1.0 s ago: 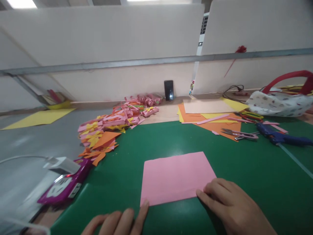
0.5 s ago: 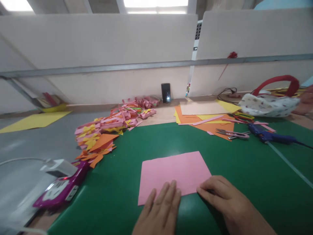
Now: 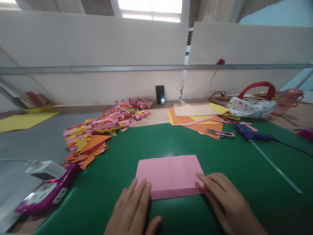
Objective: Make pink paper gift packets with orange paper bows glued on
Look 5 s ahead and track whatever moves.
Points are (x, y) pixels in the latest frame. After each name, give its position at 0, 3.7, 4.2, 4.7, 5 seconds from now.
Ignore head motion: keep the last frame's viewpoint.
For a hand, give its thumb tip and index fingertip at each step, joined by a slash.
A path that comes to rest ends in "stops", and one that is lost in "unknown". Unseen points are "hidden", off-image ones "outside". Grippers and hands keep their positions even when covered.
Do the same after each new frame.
pink paper sheet: (170, 176) hidden hidden (174, 180) (178, 195)
right hand: (211, 194)/(197, 180) (205, 202)/(197, 183) (204, 186)/(198, 170) (193, 206)/(182, 197) (186, 157)/(183, 151)

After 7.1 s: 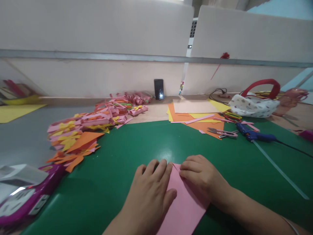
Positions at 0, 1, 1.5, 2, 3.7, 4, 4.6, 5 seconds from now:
pink paper sheet: (182, 205) (183, 205) (183, 204) (170, 210) (167, 166) (167, 160) (170, 164) (173, 168)
left hand: (175, 186)/(175, 166) (177, 185)/(178, 168) (176, 184)/(179, 172) (174, 172)/(180, 164) (164, 135)/(163, 128) (162, 154)/(166, 143) (148, 142)/(143, 121) (154, 148)/(154, 144)
right hand: (182, 174)/(180, 178) (185, 172)/(182, 174) (191, 176)/(190, 178) (200, 179)/(196, 179) (174, 138)/(171, 141) (186, 133)/(173, 133) (188, 154)/(182, 147) (184, 141)/(177, 118)

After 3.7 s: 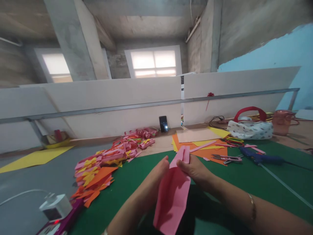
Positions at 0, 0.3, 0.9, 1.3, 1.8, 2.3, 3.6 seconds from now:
pink paper sheet: (174, 191) (172, 182) (179, 194) (182, 200) (181, 202) (180, 209) (179, 212)
left hand: (168, 159)/(169, 156) (167, 176)/(171, 167) (156, 171)/(151, 151) (162, 177)/(162, 173) (158, 183)/(167, 181) (163, 190)/(173, 183) (173, 195)/(169, 191)
right hand: (175, 161)/(175, 166) (183, 155)/(175, 158) (194, 180)/(188, 174) (189, 168)/(179, 146) (186, 174)/(182, 180) (181, 181)/(176, 184) (183, 184)/(180, 186)

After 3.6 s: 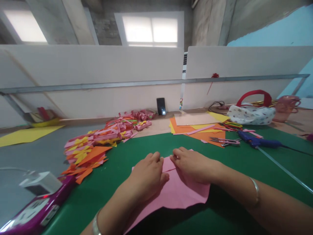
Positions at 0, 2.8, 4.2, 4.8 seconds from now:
pink paper sheet: (174, 188) (158, 178) (165, 193) (164, 189)
left hand: (169, 173)/(165, 170) (158, 154)/(161, 155) (163, 183)/(165, 178) (155, 169)/(156, 172)
right hand: (179, 164)/(176, 165) (181, 156)/(175, 149) (177, 171)/(182, 175) (182, 161)/(181, 163)

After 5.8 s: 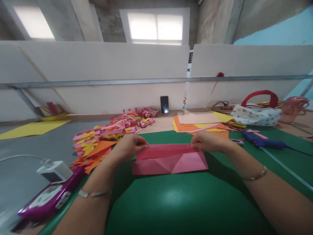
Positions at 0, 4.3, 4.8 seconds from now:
pink paper sheet: (170, 161) (172, 150) (172, 161)
left hand: (149, 148)/(149, 151) (159, 141)/(153, 137) (165, 149)/(162, 150)
right hand: (194, 149)/(200, 154) (186, 141)/(184, 136) (185, 148)/(187, 148)

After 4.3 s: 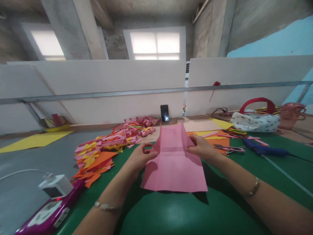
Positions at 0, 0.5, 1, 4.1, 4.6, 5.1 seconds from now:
pink paper sheet: (173, 160) (173, 171) (177, 182) (187, 194) stops
left hand: (160, 151)/(154, 146) (166, 159)/(163, 160) (162, 170)/(164, 164) (163, 188)/(167, 190) (168, 189)/(164, 194) (163, 182)/(163, 191)
right hand: (187, 150)/(184, 145) (186, 158)/(188, 158) (186, 166)/(179, 160) (186, 181)/(187, 179) (182, 180)/(187, 177) (191, 180)/(192, 186)

